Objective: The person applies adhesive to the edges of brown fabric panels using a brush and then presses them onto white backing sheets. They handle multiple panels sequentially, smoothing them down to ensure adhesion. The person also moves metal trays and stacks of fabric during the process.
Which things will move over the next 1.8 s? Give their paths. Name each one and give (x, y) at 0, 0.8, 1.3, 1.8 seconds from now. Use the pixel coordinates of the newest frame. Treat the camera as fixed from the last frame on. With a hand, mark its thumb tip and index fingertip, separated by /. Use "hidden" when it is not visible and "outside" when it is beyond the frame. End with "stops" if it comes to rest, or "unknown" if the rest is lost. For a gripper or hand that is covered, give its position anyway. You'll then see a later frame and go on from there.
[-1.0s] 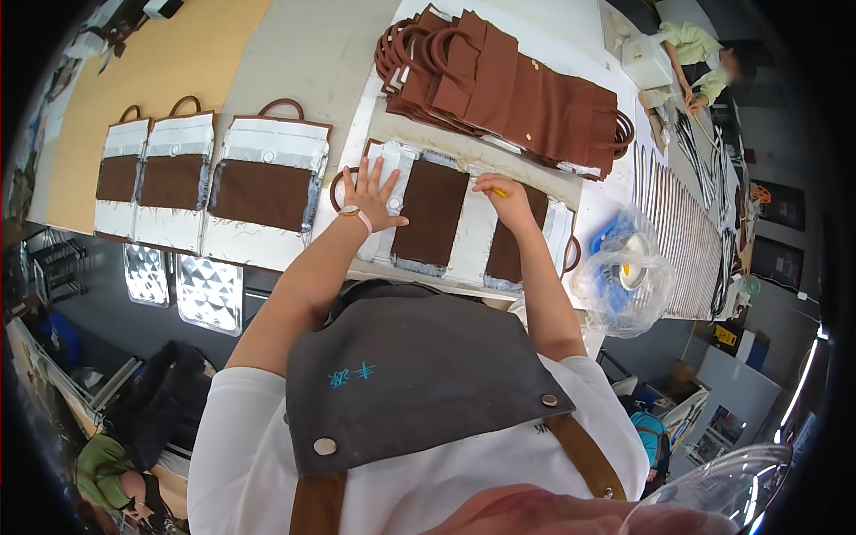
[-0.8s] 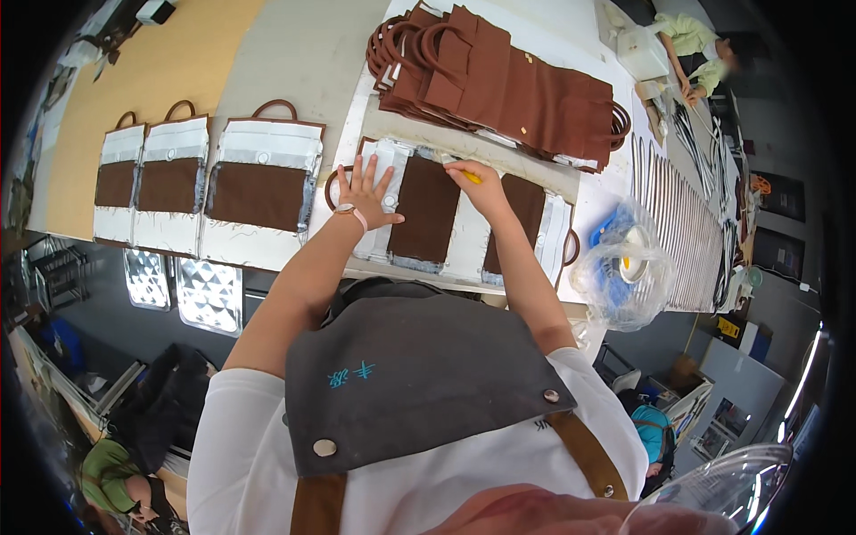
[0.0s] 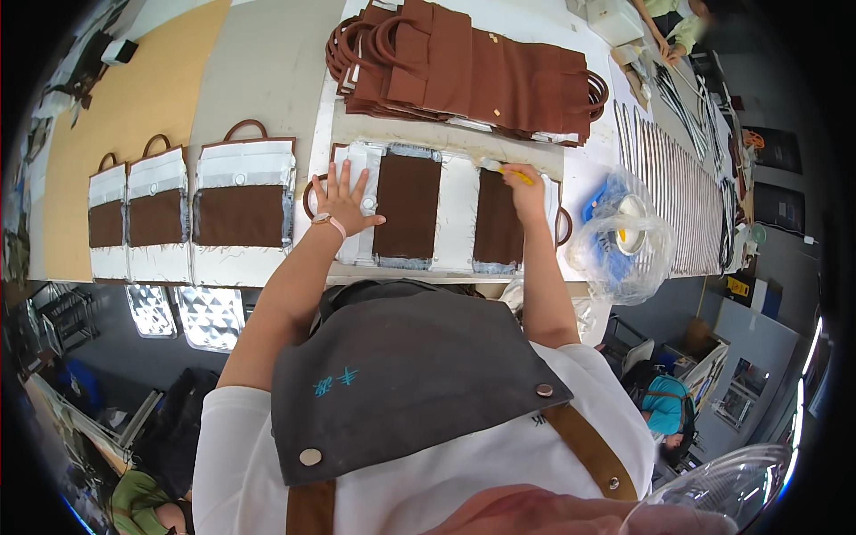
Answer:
yellow-handled glue brush: (514, 173) (536, 183) (546, 194) (567, 193)
right hand: (503, 173)/(501, 169) (527, 184)/(524, 179) (539, 192)/(538, 185) (561, 195)/(559, 183)

